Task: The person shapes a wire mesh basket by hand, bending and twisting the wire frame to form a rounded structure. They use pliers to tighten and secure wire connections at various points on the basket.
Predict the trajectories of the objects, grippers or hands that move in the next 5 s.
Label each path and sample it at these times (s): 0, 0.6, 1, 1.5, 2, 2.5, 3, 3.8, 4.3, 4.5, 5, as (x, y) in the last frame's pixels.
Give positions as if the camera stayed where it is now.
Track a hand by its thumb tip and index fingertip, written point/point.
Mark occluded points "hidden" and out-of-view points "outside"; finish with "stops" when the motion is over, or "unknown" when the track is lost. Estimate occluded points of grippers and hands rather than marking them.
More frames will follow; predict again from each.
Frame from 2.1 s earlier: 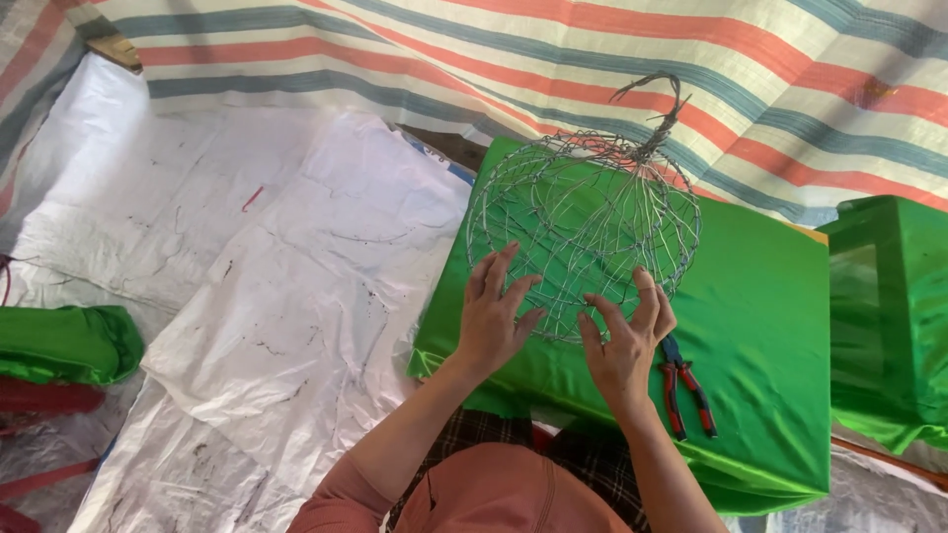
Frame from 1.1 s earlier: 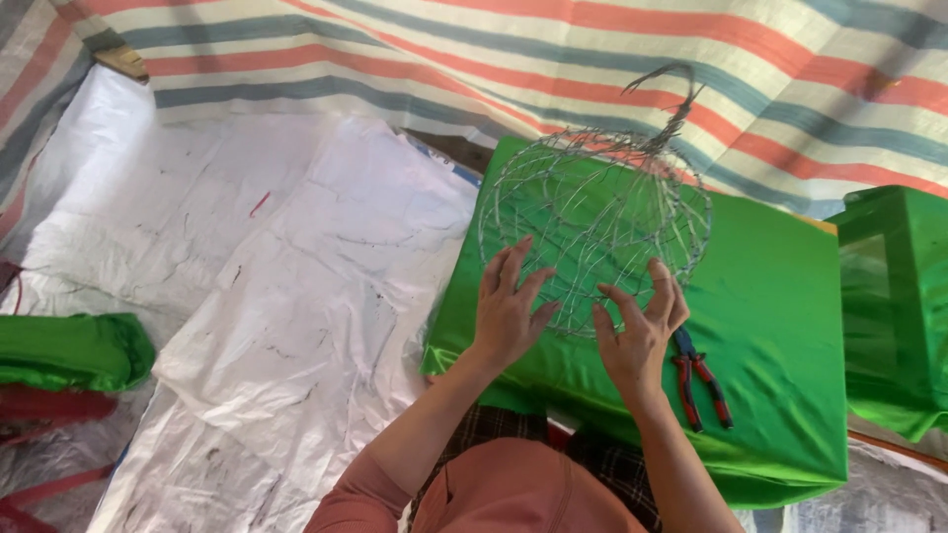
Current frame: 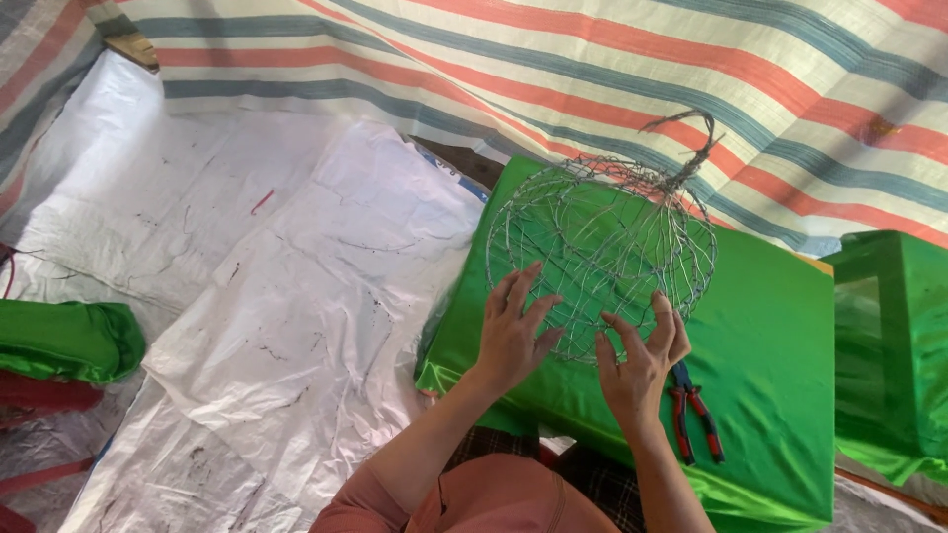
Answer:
wire mesh basket with hook: (601, 258) (600, 258) (601, 256) (600, 257) (601, 251) (590, 256) (592, 263) (629, 258) (627, 252) (624, 249) (616, 255)
left hand: (564, 323)/(559, 296) (563, 327)/(557, 299) (561, 328)/(555, 301) (565, 330)/(557, 301) (564, 325)/(557, 293) (512, 346)/(505, 323) (630, 259)/(611, 211) (633, 238)/(624, 229) (628, 293)/(633, 214) (633, 290)/(633, 211) (580, 365)/(585, 342)
right hand: (602, 331)/(604, 316) (597, 335)/(601, 319) (595, 337)/(599, 321) (594, 336)/(600, 321) (594, 344)/(609, 319) (608, 345)/(617, 328) (666, 377)/(671, 365) (666, 320)/(667, 310) (639, 326)/(648, 311) (633, 331)/(643, 317) (665, 381)/(670, 376)

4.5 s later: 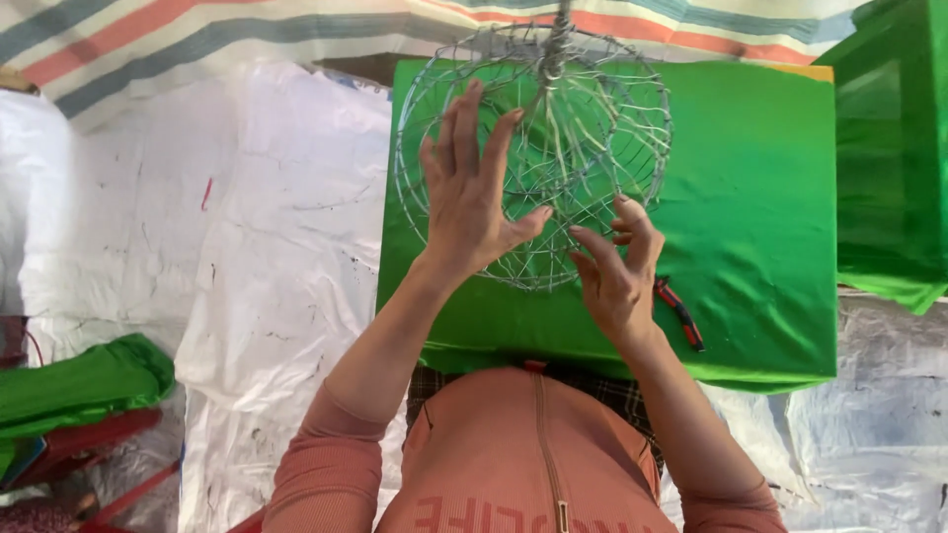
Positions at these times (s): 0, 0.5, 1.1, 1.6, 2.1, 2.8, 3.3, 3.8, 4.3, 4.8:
wire mesh basket with hook: (532, 155) (524, 166) (526, 169) (526, 167) (521, 156) (519, 146) (500, 149) (502, 142) (515, 145) (516, 143)
left hand: (554, 203)/(513, 112) (514, 306)/(512, 282) (546, 316)/(530, 255) (556, 290)/(549, 290) (559, 333)/(554, 290) (567, 275)/(554, 234) (543, 268)/(513, 226) (547, 257)/(509, 230) (549, 264)/(520, 241) (555, 259)/(526, 230)
right hand: (571, 247)/(575, 231) (627, 284)/(629, 279) (550, 289)/(575, 271) (552, 285)/(558, 277) (629, 336)/(655, 328) (581, 271)/(564, 249) (543, 268)/(529, 271) (537, 265)/(528, 270) (532, 267)/(524, 265) (547, 265)/(529, 265)

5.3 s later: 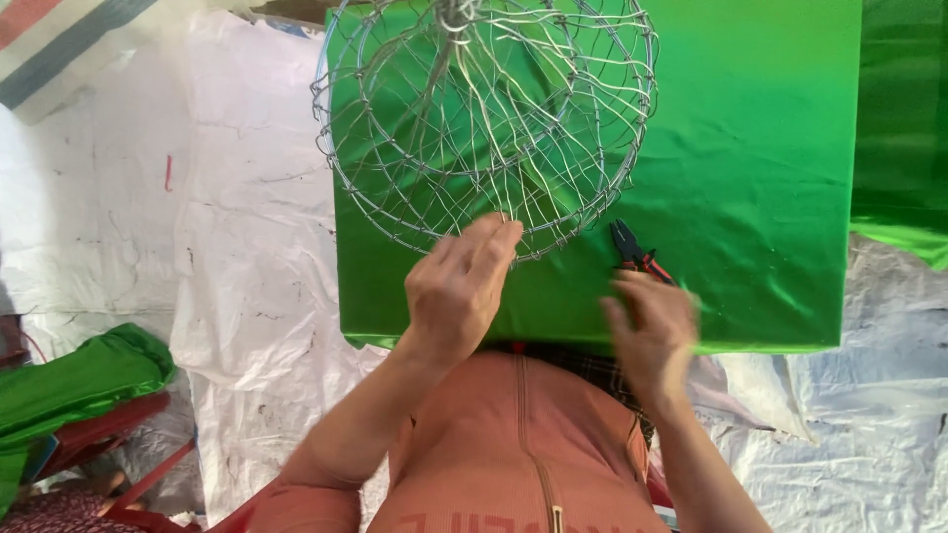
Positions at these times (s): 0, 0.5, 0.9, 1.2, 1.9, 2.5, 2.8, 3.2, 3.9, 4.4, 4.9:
wire mesh basket with hook: (486, 113) (492, 113) (507, 116) (510, 113) (510, 117) (510, 117) (494, 112) (482, 109) (475, 96) (468, 95) (484, 92)
red and black pliers: (637, 264) (658, 279) (580, 339) (551, 328) (552, 323) (561, 321) (569, 335) (602, 292) (596, 268) stops
left hand: (513, 247)/(519, 224) (536, 240)/(544, 223) (561, 222)/(567, 221) (576, 222)/(564, 226) (577, 219)/(572, 214) (584, 211)/(577, 219) (563, 234)/(558, 229) (521, 293)/(505, 268) (525, 274)/(502, 240) (504, 248)/(498, 218) (524, 224)/(520, 213)
right hand: (603, 297)/(617, 283) (665, 303)/(674, 301) (571, 393)/(568, 358) (539, 381)/(533, 340) (533, 376)/(539, 343) (544, 367)/(549, 341) (552, 385)/(543, 355) (616, 323)/(608, 293) (543, 233)/(560, 213) (522, 224)/(536, 201) (518, 239)/(533, 221)

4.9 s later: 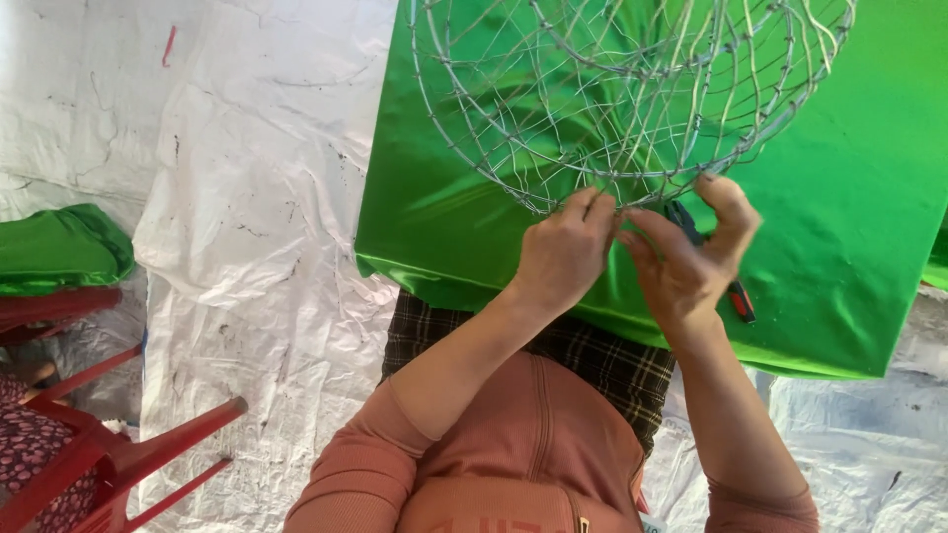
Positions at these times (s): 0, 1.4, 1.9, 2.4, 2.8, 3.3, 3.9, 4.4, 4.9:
wire mesh basket with hook: (628, 62) (636, 57) (627, 61) (617, 68) (603, 72) (607, 53) (605, 45) (608, 50) (615, 67)
left hand: (612, 217)/(610, 204) (600, 207)/(605, 206) (595, 219)/(628, 195) (626, 227)/(612, 206) (618, 217)/(606, 212) (634, 205)/(621, 198) (640, 198)/(629, 190) (611, 206)/(622, 184) (549, 243)/(539, 216)
right hand: (623, 231)/(639, 216) (617, 197)/(626, 213) (644, 234)/(647, 206) (624, 223)/(636, 213) (601, 231)/(621, 213) (588, 227)/(628, 204) (597, 218)/(593, 212) (606, 246)/(622, 227) (590, 258)/(603, 232)

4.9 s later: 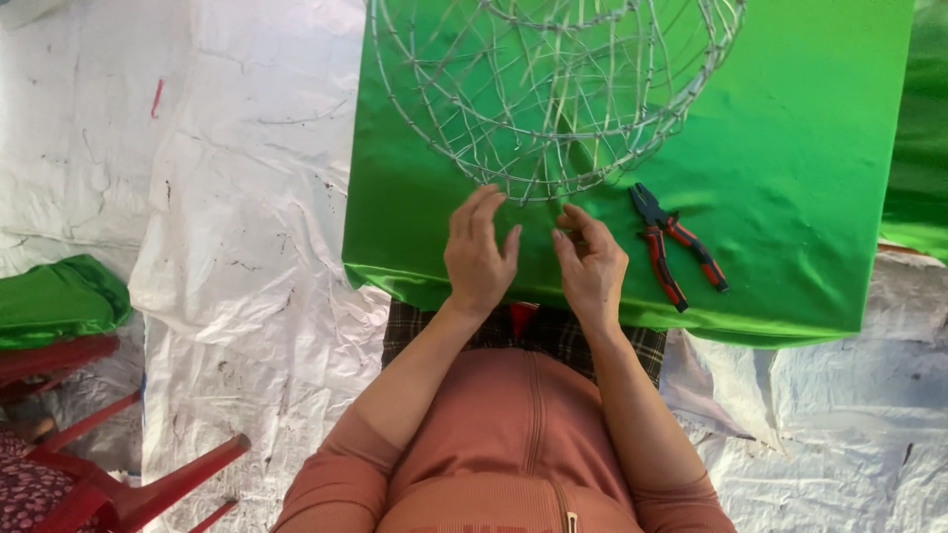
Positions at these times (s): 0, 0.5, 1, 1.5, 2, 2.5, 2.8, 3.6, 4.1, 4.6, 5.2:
wire mesh basket with hook: (552, 53) (572, 55) (578, 58) (582, 56) (597, 56) (597, 55) (597, 56) (597, 58) (596, 60) (595, 58) (586, 56)
left hand: (516, 224)/(502, 196) (532, 209)/(513, 186) (534, 204)/(518, 182) (539, 208)/(525, 184) (538, 206)/(531, 194) (537, 206)/(534, 194) (537, 207)/(535, 195) (535, 209)/(531, 200) (532, 209)/(528, 203) (539, 211)/(520, 199) (548, 211)/(514, 201)
right hand: (557, 236)/(566, 209) (550, 236)/(562, 201) (549, 236)/(560, 200) (510, 249)/(545, 192) (525, 236)/(552, 185) (526, 231)/(545, 180) (528, 231)/(543, 181) (524, 233)/(546, 185) (524, 235)/(538, 188) (528, 232)/(537, 189) (532, 240)/(540, 187)

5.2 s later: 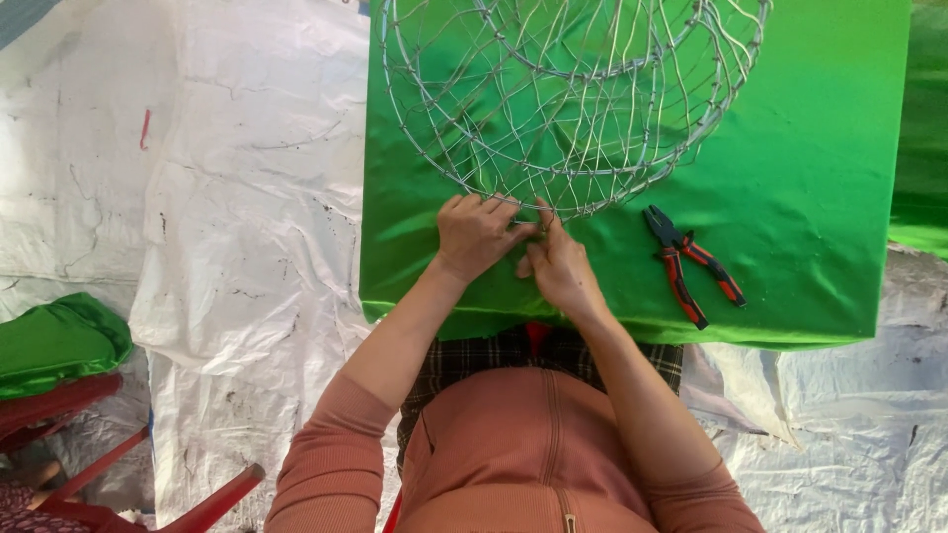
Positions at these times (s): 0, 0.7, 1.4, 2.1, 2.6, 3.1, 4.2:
wire mesh basket with hook: (572, 70) (555, 60) (541, 34) (535, 17) (527, 30) (521, 46) (511, 67)
left hand: (543, 225)/(509, 215) (505, 214)/(500, 200) (484, 191)/(478, 189) (475, 166)/(470, 163) (461, 176)/(453, 174) (457, 200)/(456, 173) (486, 201)/(497, 209)
right hand: (529, 254)/(533, 200) (572, 261)/(569, 236) (603, 206)/(625, 181) (573, 143)/(607, 135) (569, 156)/(593, 155) (556, 168)/(585, 167) (546, 198)/(570, 189)

